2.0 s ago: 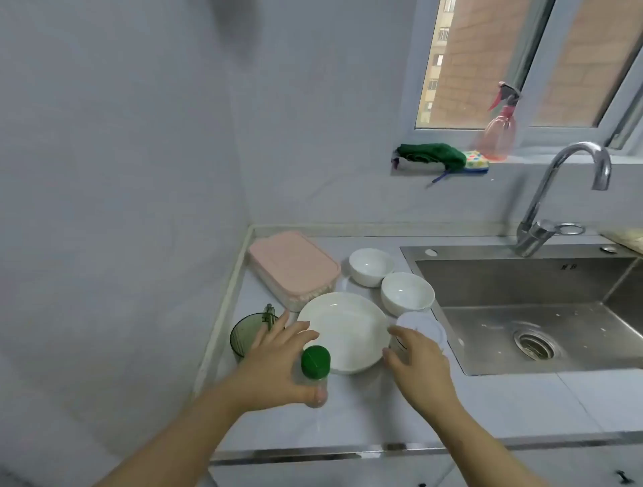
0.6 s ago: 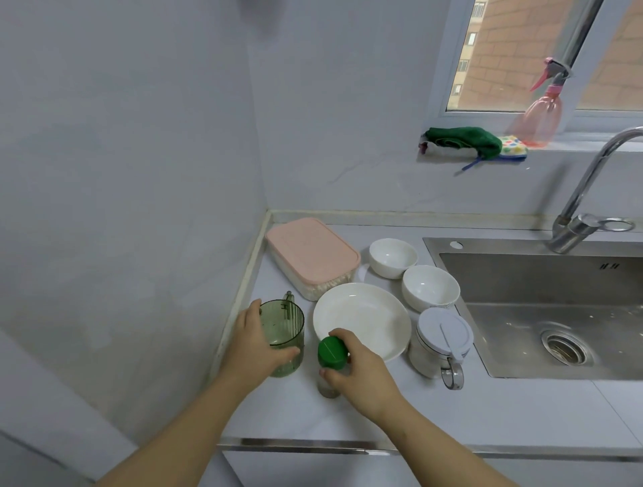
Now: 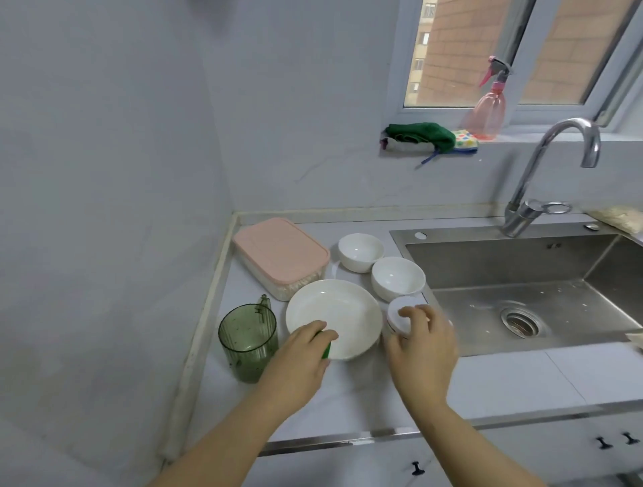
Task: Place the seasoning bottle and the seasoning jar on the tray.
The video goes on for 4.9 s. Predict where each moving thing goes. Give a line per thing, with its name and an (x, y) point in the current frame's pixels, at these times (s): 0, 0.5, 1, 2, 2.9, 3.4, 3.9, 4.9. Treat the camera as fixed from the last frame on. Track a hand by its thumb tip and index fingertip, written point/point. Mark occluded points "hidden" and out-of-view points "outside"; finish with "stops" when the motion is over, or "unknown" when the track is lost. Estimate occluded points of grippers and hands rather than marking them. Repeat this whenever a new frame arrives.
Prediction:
green-capped seasoning bottle: (325, 353) (328, 354) (391, 337) hidden hidden hidden hidden hidden
white-lidded glass seasoning jar: (405, 323) (417, 333) (465, 346) hidden hidden hidden hidden hidden
left hand: (329, 346)/(338, 318) (344, 348)/(332, 321) (404, 325)/(398, 300) unknown
right hand: (398, 342)/(402, 317) (427, 356)/(421, 360) (462, 363)/(459, 381) unknown

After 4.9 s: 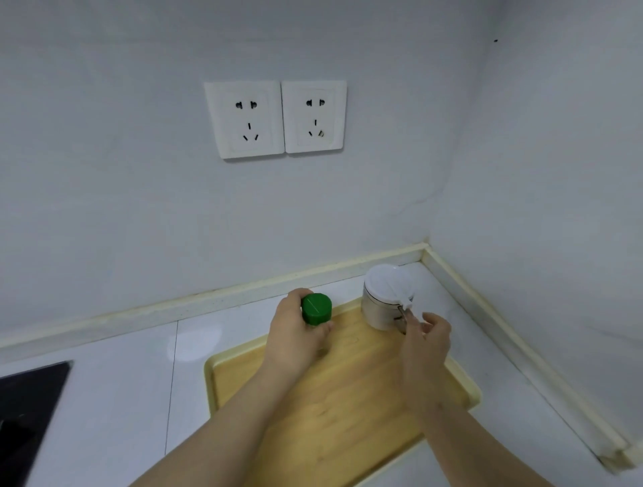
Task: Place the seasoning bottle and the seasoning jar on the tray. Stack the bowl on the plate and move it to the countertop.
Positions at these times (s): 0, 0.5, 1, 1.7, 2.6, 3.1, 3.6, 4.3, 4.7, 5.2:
green-capped seasoning bottle: (318, 321) (226, 351) (223, 344) (284, 282) (284, 282) (284, 282) (284, 282) hidden hidden hidden
wood-pattern tray with cream rim: (342, 397) (342, 397) (342, 397) (334, 400) (376, 331) (376, 329) (376, 329) hidden hidden hidden
left hand: (331, 319)/(316, 292) (230, 352)/(211, 322) (227, 342)/(204, 314) (208, 414)/(219, 419) (277, 333)/(281, 335) (280, 334)/(277, 339) (53, 420)/(61, 417) unknown
right hand: (410, 310)/(414, 310) (328, 366)/(325, 361) (329, 368)/(321, 365) (326, 380)/(317, 377) (359, 335)/(352, 334) (346, 332)/(342, 330) (165, 389)/(150, 394) unknown

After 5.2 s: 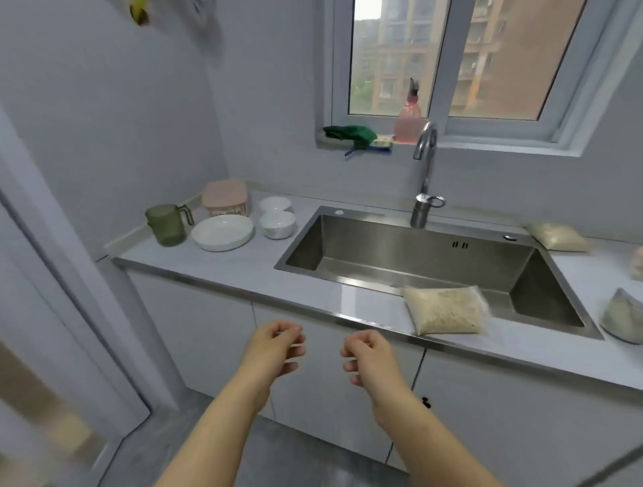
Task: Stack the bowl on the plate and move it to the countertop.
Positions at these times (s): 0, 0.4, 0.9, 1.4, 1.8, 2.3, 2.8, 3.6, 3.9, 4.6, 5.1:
small white bowl: (274, 207) (274, 207) (274, 207) (274, 207) (274, 207) (274, 207) (274, 206) (277, 184) (278, 203) (279, 216) (279, 215)
small white bowl: (277, 224) (277, 224) (277, 224) (277, 224) (277, 224) (271, 216) (264, 202) (248, 180) (248, 180) (248, 180) (254, 198)
left hand: (295, 324)/(302, 327) (215, 238)/(219, 238) (202, 211)/(205, 207) (213, 213)/(215, 212) (239, 211)/(242, 211) (251, 211)/(252, 212) (259, 200)/(263, 197) (258, 181)/(260, 180) (260, 193)/(262, 193) (263, 206)/(265, 207) (264, 208)/(267, 212)
right hand: (347, 343)/(345, 345) (245, 246)/(241, 245) (235, 216)/(232, 214) (238, 215)/(235, 213) (272, 207)/(267, 202) (281, 226)/(285, 228) (284, 225)/(285, 224) (294, 215)/(293, 219) (293, 197)/(286, 206) (290, 216)/(293, 214) (289, 212)/(285, 217)

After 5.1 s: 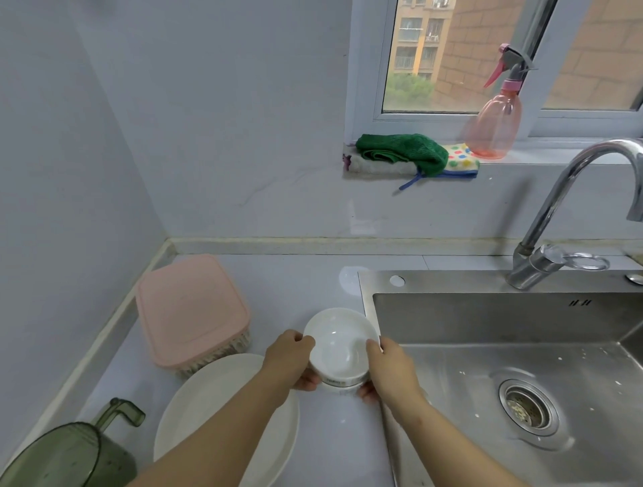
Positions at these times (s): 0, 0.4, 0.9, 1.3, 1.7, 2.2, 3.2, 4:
small white bowl: (341, 344) (269, 351) (218, 401) (217, 403) (217, 403) (222, 402) outside hidden
small white bowl: (341, 384) (264, 402) (217, 458) (223, 453) (223, 453) (229, 454) outside hidden
white plate: (226, 424) (226, 424) (226, 424) (226, 424) (235, 453) (238, 455) outside hidden
left hand: (308, 339)/(312, 343) (234, 347)/(235, 349) (177, 407)/(184, 409) (148, 418)/(166, 419) (168, 468)/(152, 449) (171, 466)/(174, 463) outside unknown
right hand: (372, 344)/(362, 353) (307, 350)/(295, 359) (259, 392)/(244, 394) (281, 371)/(274, 382) (293, 419)/(290, 408) (298, 412)/(294, 408) outside unknown

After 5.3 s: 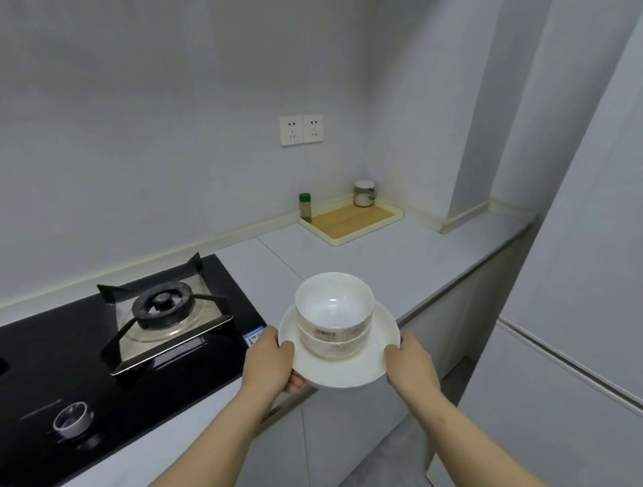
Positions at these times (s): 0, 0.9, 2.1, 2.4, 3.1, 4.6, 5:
small white bowl: (335, 304) (372, 226) (404, 216) (401, 215) (327, 209) (282, 218) (283, 217)
small white bowl: (335, 346) (371, 250) (403, 238) (401, 236) (330, 230) (287, 236) (288, 235)
white plate: (340, 359) (373, 258) (405, 244) (402, 242) (333, 237) (291, 240) (292, 240)
left hand: (281, 348)/(291, 346) (341, 248)/(344, 250) (376, 235)/(379, 238) (374, 234)/(377, 237) (301, 233)/(306, 234) (264, 244)/(268, 243) (268, 241)/(272, 245)
right hand: (396, 349)/(386, 343) (403, 256)/(401, 256) (430, 240)/(428, 242) (427, 238)/(426, 240) (359, 229)/(357, 232) (309, 236)/(308, 239) (312, 233)/(310, 241)

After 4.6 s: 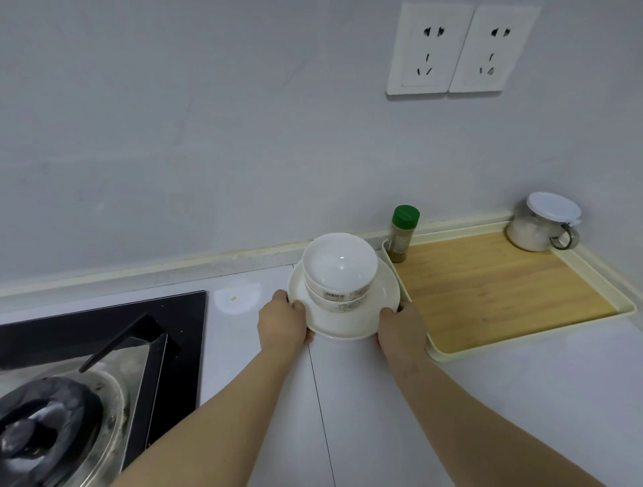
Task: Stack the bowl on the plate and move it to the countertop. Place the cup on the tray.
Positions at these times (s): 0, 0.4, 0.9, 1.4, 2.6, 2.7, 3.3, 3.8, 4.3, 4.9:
left hand: (290, 307)/(295, 311) (300, 303)/(304, 311) (292, 332)/(294, 320) outside unknown
right hand: (386, 312)/(384, 308) (393, 306)/(386, 314) (384, 331)/(391, 318) (174, 462)/(148, 479) unknown

